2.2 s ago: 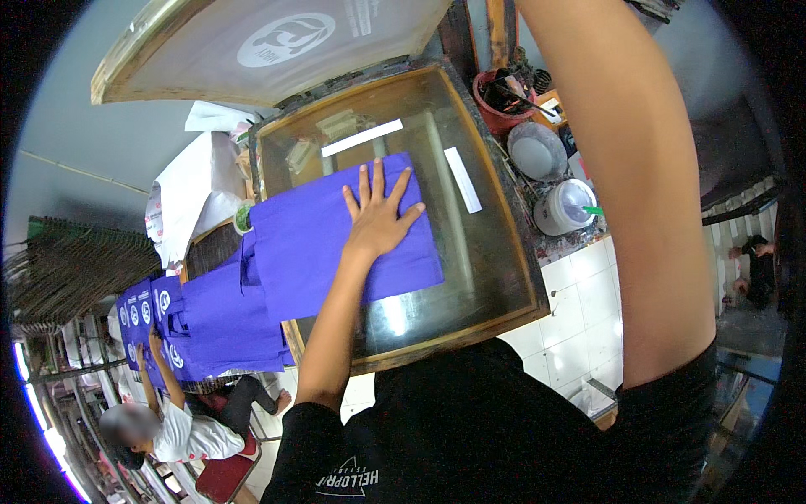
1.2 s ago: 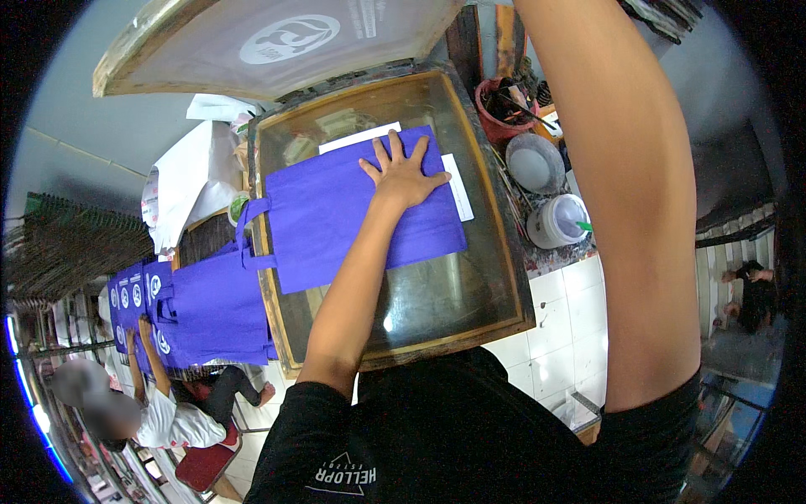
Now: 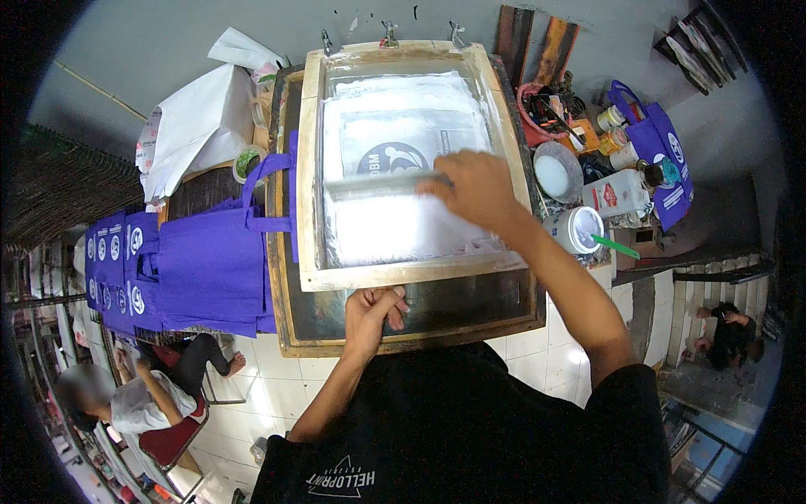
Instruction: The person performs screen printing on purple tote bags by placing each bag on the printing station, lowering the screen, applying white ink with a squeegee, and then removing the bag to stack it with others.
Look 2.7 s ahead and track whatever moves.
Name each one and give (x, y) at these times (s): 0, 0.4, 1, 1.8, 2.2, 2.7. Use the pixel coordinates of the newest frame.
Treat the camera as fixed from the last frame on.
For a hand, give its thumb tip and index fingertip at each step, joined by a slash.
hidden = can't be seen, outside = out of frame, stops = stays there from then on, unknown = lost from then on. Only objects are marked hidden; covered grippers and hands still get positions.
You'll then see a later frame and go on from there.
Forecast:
wooden screen printing frame: (409, 164) (410, 161) (409, 165) (409, 165) (417, 156) (407, 76)
metal squeegee: (401, 186) (398, 85) (395, 118) (407, 240) (411, 238) outside
purple tote bag: (292, 195) (292, 195) (292, 195) (292, 195) (292, 195) (403, 159)
left hand: (400, 290)/(400, 310) (379, 288)/(404, 288) (362, 121)/(356, 111) (373, 265)/(365, 236) (344, 285)/(258, 248) (333, 233)/(329, 220)
right hand: (420, 190)/(444, 176) (407, 94)/(428, 74) (407, 127)/(443, 114) (435, 249)/(460, 232) (465, 243)/(482, 224) outside/(545, 1)

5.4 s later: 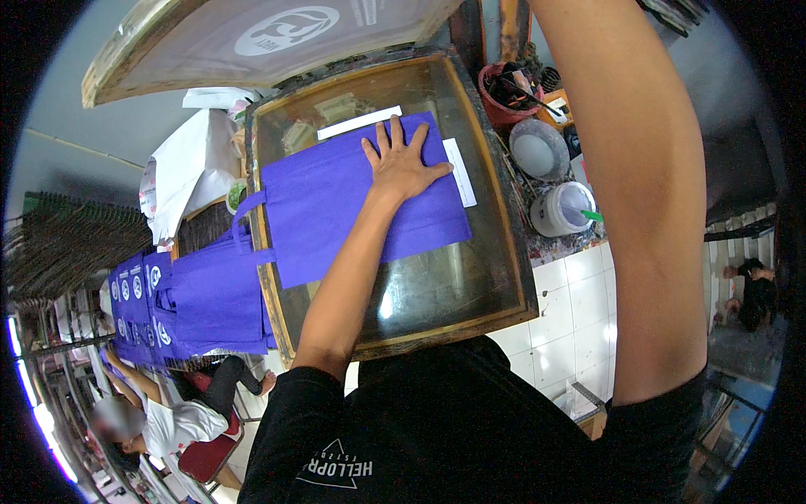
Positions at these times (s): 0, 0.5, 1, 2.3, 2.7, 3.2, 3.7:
wooden screen printing frame: hidden (282, 40) (358, 175) (367, 177) (367, 177) (367, 177) (341, 155)
metal squeegee: hidden hidden (360, 201) (342, 125) (356, 171) (377, 256) (322, 189)
purple tote bag: (365, 199) (363, 195) (242, 225) (242, 225) (242, 225) (242, 225) hidden
left hand: (451, 169)/(421, 125) (453, 161)/(419, 118) (366, 286)/(382, 288) (311, 138)/(302, 119) (328, 182)/(321, 173) (352, 286)/(327, 252) (316, 266)/(206, 259)

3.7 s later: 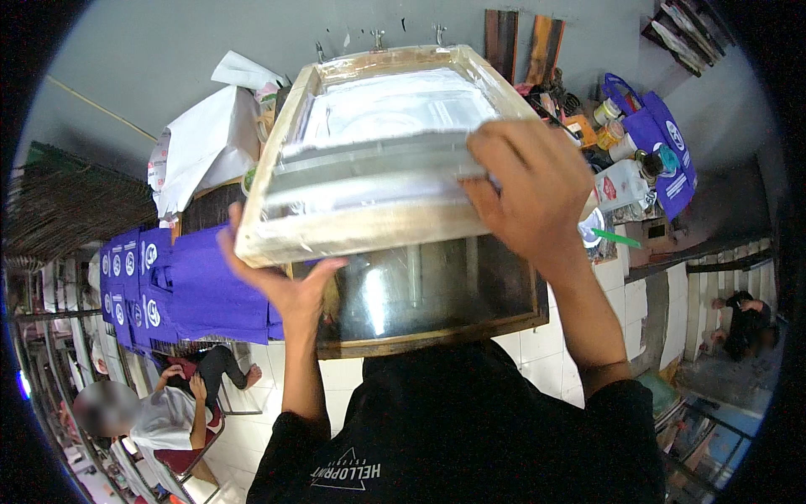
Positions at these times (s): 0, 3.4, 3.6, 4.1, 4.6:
wooden screen printing frame: (393, 145) hidden (363, 28) (404, 171) (402, 173)
metal squeegee: (390, 170) hidden hidden (406, 196) (397, 194)
purple tote bag: (220, 287) (394, 193) (394, 192) (282, 214) (282, 214)
left hand: (348, 253)/(230, 233) (479, 176)/(454, 131) (481, 170)/(453, 124) (394, 277)/(405, 283) (403, 291)/(409, 302)

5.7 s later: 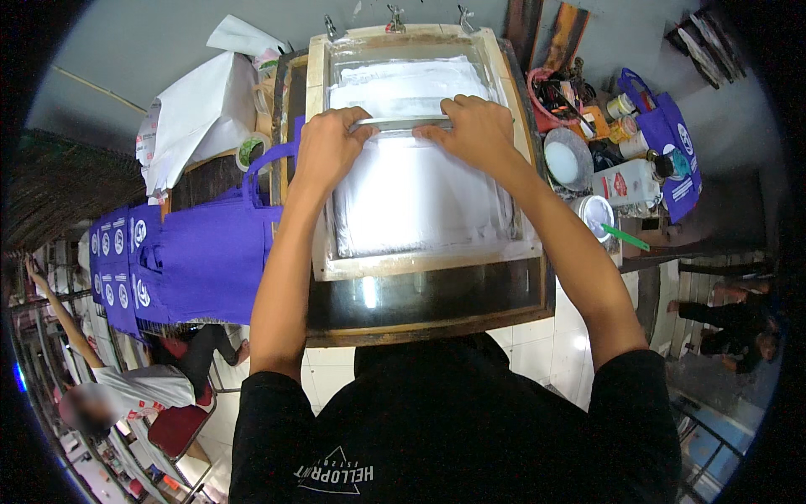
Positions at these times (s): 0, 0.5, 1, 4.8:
wooden screen printing frame: (419, 154) (419, 154) (433, 137) outside
metal squeegee: (407, 125) (416, 235) (423, 215) hidden
purple tote bag: (212, 262) (212, 262) (212, 262) (379, 196)
left hand: (374, 130)/(364, 121) (378, 251)/(373, 232) (353, 268)/(232, 239) (466, 177)/(451, 131)
right hand: (419, 135)/(448, 117) (439, 241)/(464, 223) (487, 221)/(499, 201) unknown

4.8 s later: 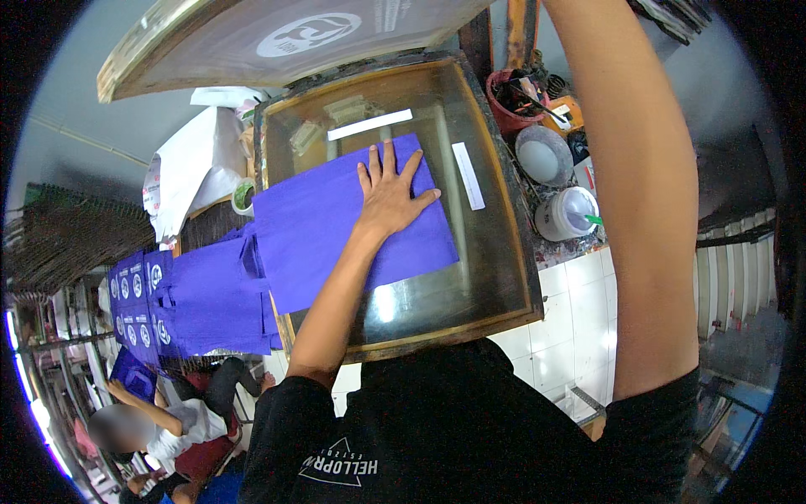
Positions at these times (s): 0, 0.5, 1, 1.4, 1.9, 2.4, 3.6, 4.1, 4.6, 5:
wooden screen printing frame: (300, 38) (303, 39) (306, 39) (343, 116) (379, 182) (383, 177) (380, 178) (380, 178) (351, 150) (339, 67)
metal squeegee: hidden hidden hidden (291, 53) (385, 256) (365, 115) (373, 192) (391, 254) (331, 147) (303, 27)
purple tote bag: (355, 223) (376, 201) (374, 198) (264, 220) (264, 220) (264, 220) (264, 220) (264, 220) (350, 235) (358, 199)
left hand: (436, 193)/(417, 152) (462, 171)/(435, 131) (463, 166)/(434, 125) (371, 177)/(373, 145) (392, 289)/(400, 296) (384, 298)/(399, 295) (345, 203)/(338, 194) (352, 293)/(314, 253) (320, 257)/(299, 235) (302, 272)/(289, 257)

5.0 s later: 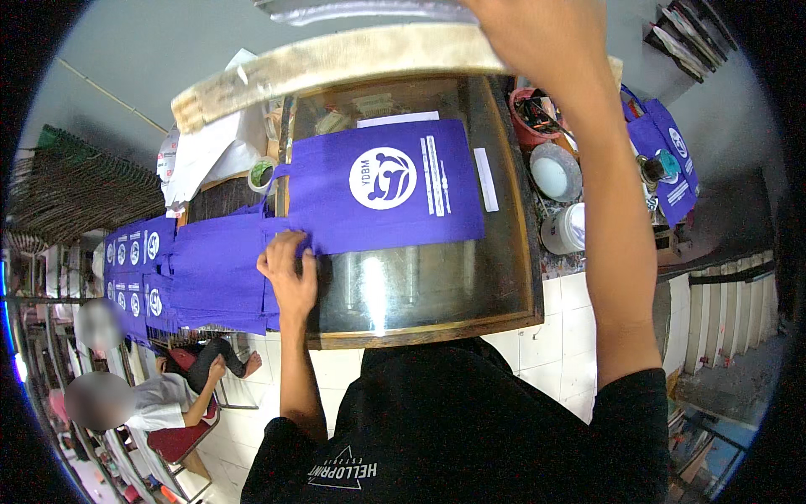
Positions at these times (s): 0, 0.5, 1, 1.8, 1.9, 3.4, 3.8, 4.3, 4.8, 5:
wooden screen printing frame: (384, 57) (375, 32) (385, 28) (378, 19) (370, 21) (354, 20) (400, 151) (404, 171) stops
metal squeegee: (371, 10) hidden hidden hidden hidden hidden (401, 140) (395, 226) (384, 95) (390, 97)
purple tote bag: (378, 186) (304, 220) (210, 271) hidden hidden hidden hidden hidden hidden hidden
purple tote bag: (223, 271) (223, 271) (223, 271) (224, 256) (302, 237) (394, 186) (282, 188) stops
left hand: (312, 251)/(301, 235) (223, 251)/(218, 254) (253, 262)/(242, 253) (271, 239)/(272, 243) (362, 226)/(355, 231) (480, 166)/(457, 123) (376, 244)/(385, 239) (396, 283)/(400, 298) (380, 288)/(400, 281) (391, 267)/(405, 263)
right hand: outside outside outside outside outside outside (445, 156)/(484, 154) (419, 228)/(443, 214) (399, 98)/(422, 85) (402, 106)/(428, 89)

